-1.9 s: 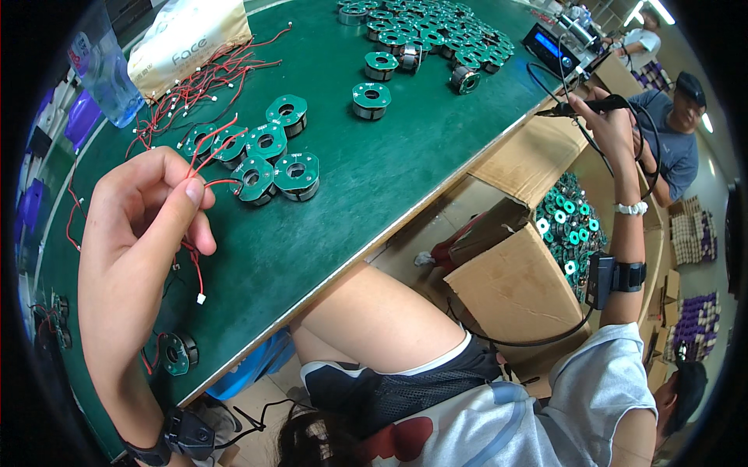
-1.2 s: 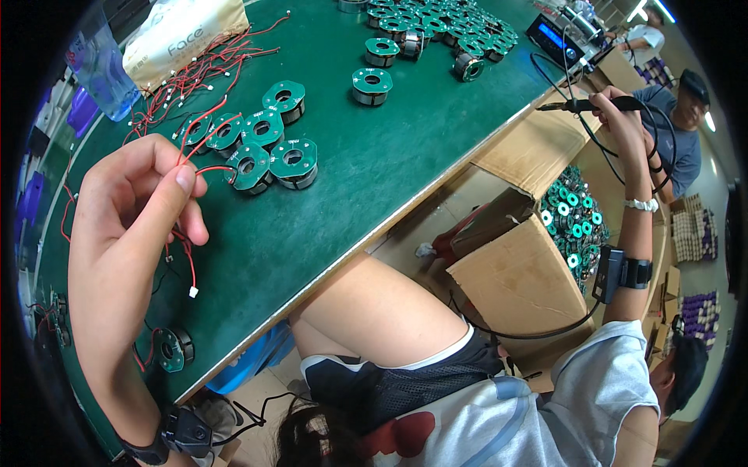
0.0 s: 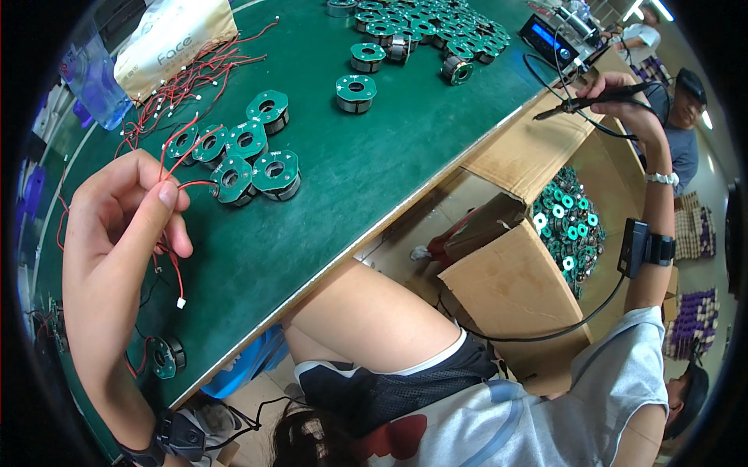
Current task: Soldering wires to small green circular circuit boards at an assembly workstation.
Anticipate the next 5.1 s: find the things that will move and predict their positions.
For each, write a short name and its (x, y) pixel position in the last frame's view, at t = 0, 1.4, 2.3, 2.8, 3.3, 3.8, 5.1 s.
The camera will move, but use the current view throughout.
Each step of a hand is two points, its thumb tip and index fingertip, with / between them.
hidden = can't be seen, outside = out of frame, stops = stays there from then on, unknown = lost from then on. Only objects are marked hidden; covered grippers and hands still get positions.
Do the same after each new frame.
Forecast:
soldering iron with black handle: (584, 102) (594, 89) (592, 88) (591, 84) (585, 89) (611, 97) (600, 62)
right hand: (592, 103)/(593, 93) (599, 91)/(600, 80) (598, 93)/(600, 82) (594, 87)/(593, 76) (590, 91)/(589, 78) (637, 81)/(618, 58) (605, 49)/(601, 58)

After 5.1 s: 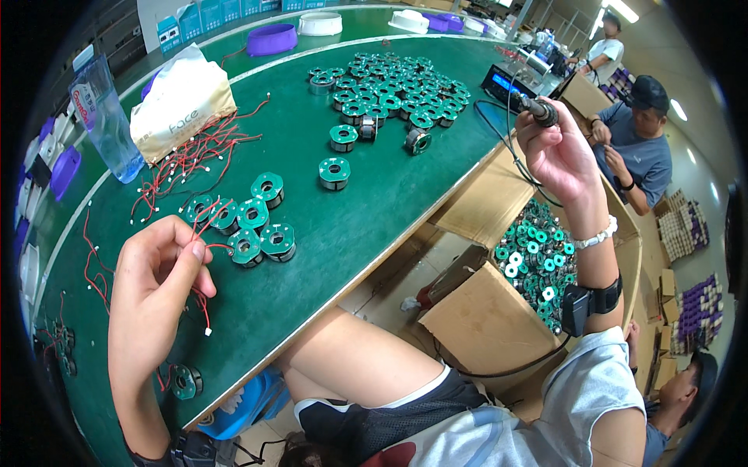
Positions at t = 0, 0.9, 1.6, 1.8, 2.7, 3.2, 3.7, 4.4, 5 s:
soldering iron with black handle: (541, 112) (561, 149) (488, 141) (449, 164) (373, 206) (410, 152) (456, 109) (473, 101) (399, 189)
bunch of red wires with white connectors: (194, 243) (196, 240) (219, 231) (206, 242) (200, 269) (215, 241) (243, 218) (237, 233) (220, 264)
left hand: (203, 241)/(199, 261) (198, 243)/(196, 256) (231, 224)/(239, 234) (215, 245)/(209, 260) (211, 259)/(205, 268) (244, 252)/(217, 278) (275, 234)/(230, 264) (260, 224)/(250, 250) (223, 259)/(214, 268)
right hand: (546, 97)/(540, 109) (542, 117)/(547, 135) (524, 114)/(500, 127) (480, 137)/(462, 146) (389, 162)/(412, 185) (439, 122)/(448, 141) (495, 91)/(490, 104) (512, 81)/(517, 101) (420, 151)/(443, 170)

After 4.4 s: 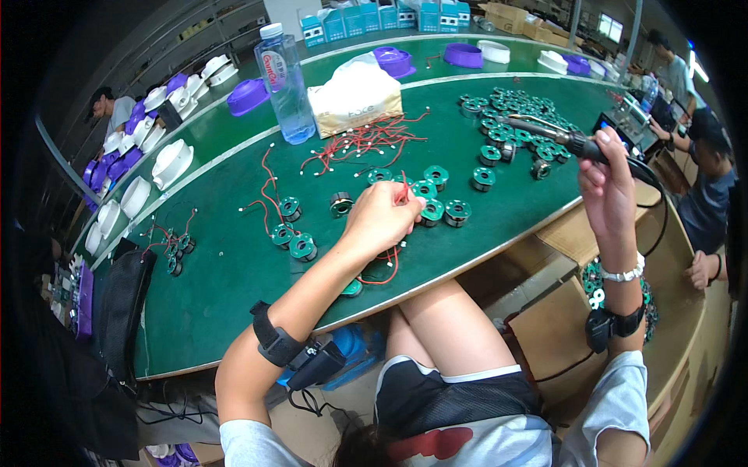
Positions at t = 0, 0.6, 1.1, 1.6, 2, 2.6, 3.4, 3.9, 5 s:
soldering iron with black handle: (581, 145) (530, 194) (511, 204) (502, 202) (499, 202) (499, 203) (514, 190) (500, 201) (501, 204)
bunch of red wires with white connectors: (404, 201) (398, 213) (397, 216) (396, 212) (396, 213) (396, 214) (397, 210) (397, 214) (396, 223)
left hand: (424, 199)/(411, 216) (402, 211)/(392, 215) (403, 216)/(395, 218) (400, 213)/(388, 218) (397, 212)/(386, 213) (396, 214)/(386, 217) (399, 213)/(396, 208) (397, 214)/(394, 212) (394, 223)/(388, 220)
right hand: (604, 134)/(607, 148) (546, 172)/(558, 187) (527, 182)/(540, 197) (517, 183)/(528, 198) (515, 183)/(526, 198) (515, 183)/(526, 198) (530, 171)/(540, 190) (515, 180)/(526, 194) (518, 183)/(530, 195)

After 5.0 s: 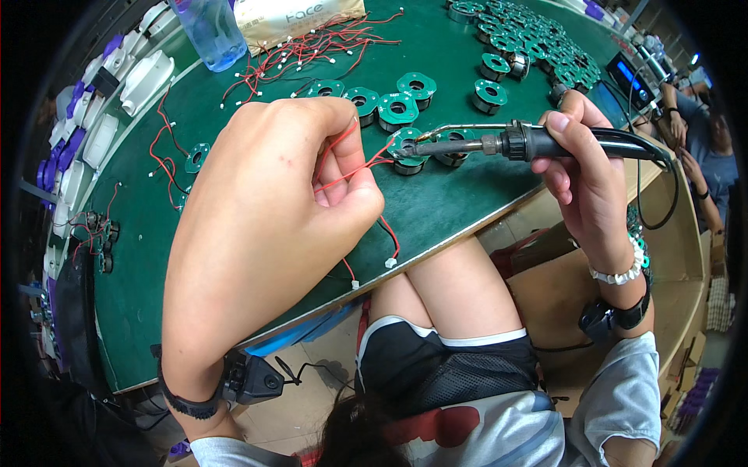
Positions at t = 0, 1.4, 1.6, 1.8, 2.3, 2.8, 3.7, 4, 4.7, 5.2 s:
soldering iron with black handle: (526, 142) (591, 89) (589, 100) (598, 106) (578, 115) (557, 103) (557, 99) (560, 100) (570, 124) (568, 141)
small black object: hidden hidden hidden hidden hidden (251, 282) (250, 315) (248, 316) (249, 311) (249, 319)
left hand: (348, 173)/(335, 171) outside (277, 7)/(254, 13) (221, 83)/(213, 94) (187, 343)/(182, 345) (281, 289)/(272, 286) (260, 320)/(251, 324) (257, 308)/(238, 315) (284, 246)/(271, 237) (272, 235)/(255, 229)
right hand: (556, 114)/(570, 135) (622, 76)/(623, 98) (624, 85)/(629, 111) (629, 92)/(632, 116) (608, 100)/(607, 114) (589, 91)/(588, 102) (592, 93)/(581, 95) (594, 94)/(583, 96) (596, 110)/(603, 140) (596, 121)/(601, 142)

